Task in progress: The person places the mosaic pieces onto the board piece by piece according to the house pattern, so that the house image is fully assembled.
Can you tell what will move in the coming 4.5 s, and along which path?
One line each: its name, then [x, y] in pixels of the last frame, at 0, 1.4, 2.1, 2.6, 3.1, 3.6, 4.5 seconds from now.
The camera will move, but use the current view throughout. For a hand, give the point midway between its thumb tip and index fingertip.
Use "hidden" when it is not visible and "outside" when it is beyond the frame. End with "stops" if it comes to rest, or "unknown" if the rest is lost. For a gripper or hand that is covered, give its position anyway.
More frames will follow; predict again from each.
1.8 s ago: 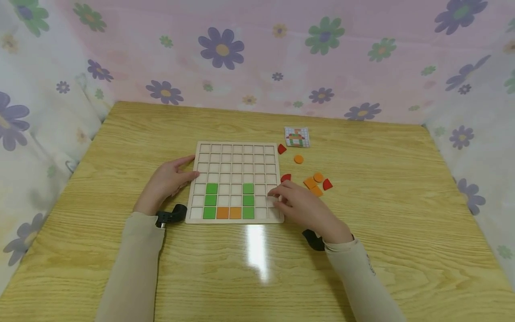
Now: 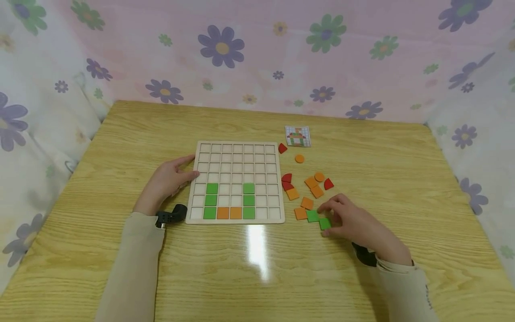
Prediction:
green square tile: [325, 224] [326, 211] [296, 198] [277, 197] [271, 196] [256, 191] [227, 181]
right hand: [325, 225] [324, 212] [298, 201] [280, 199] [274, 198] [259, 194] [231, 182]

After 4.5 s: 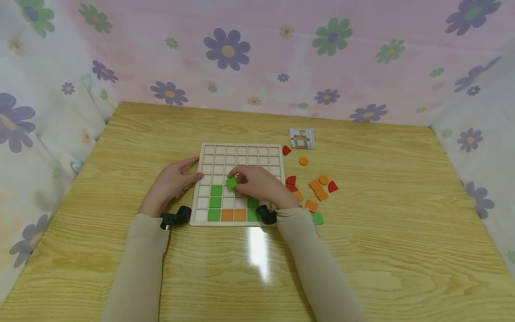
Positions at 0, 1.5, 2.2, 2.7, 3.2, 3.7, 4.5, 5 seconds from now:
green square tile: [232, 183] [219, 178] stops
right hand: [235, 184] [223, 178] [223, 177] [228, 182] [248, 186] [267, 190] [304, 196] [313, 205]

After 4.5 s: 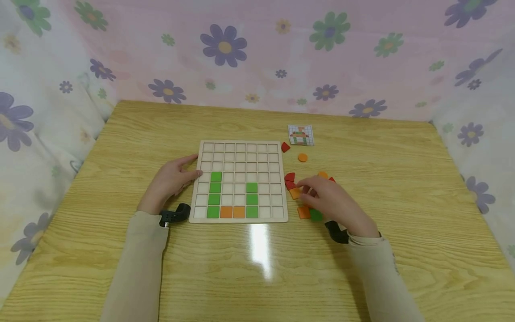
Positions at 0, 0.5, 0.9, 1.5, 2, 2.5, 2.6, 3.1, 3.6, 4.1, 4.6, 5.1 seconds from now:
orange square tile: [310, 202] [310, 202] [309, 201] [309, 201] [299, 194] [279, 189] [274, 188] [253, 183] [239, 177] [232, 175] [229, 177] [228, 177]
right hand: [302, 193] [311, 201] [312, 203] [313, 203] [302, 196] [280, 192] [276, 191] [257, 184] [243, 177] [237, 175] [235, 177] [233, 178]

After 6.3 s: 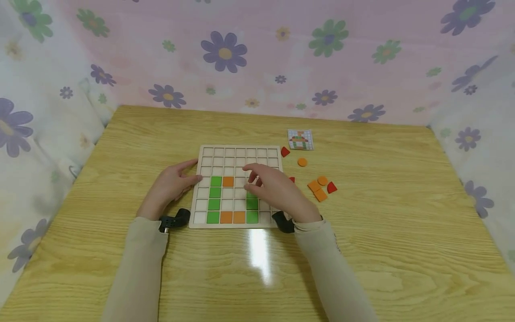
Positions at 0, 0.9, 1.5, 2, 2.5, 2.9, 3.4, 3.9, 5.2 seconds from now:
orange square tile: [304, 219] [304, 219] [304, 219] [304, 218] [305, 217] [304, 213] [301, 211] [283, 205] [242, 180]
right hand: [248, 178] [281, 198] [301, 212] [305, 220] [308, 220] [305, 216] [302, 214] [284, 204] [245, 178]

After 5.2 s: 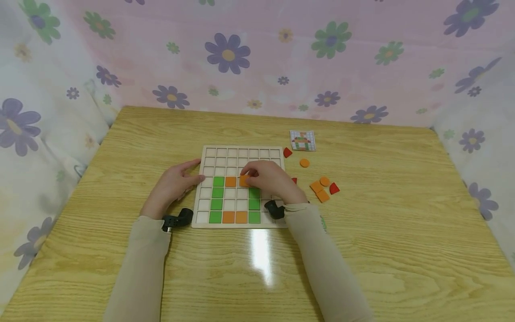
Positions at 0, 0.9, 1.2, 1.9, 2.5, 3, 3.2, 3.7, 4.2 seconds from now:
right hand: [248, 178] [246, 181] [246, 178] [257, 186] [281, 197] [305, 208] [314, 212] [320, 224] [323, 222]

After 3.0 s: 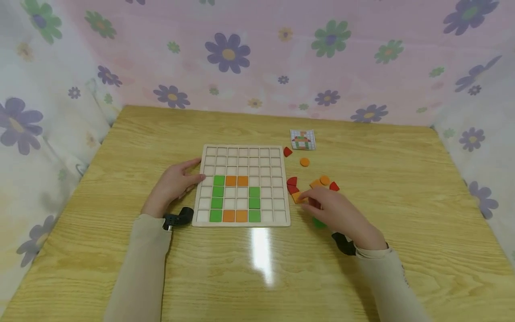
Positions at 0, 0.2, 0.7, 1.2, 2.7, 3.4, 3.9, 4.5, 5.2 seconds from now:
green square tile: [319, 223] [319, 223] [320, 222] [319, 219] [281, 195] [261, 183] [257, 180] stops
right hand: [305, 207] [314, 211] [320, 223] [323, 220] [284, 194] [263, 180] [260, 177] stops

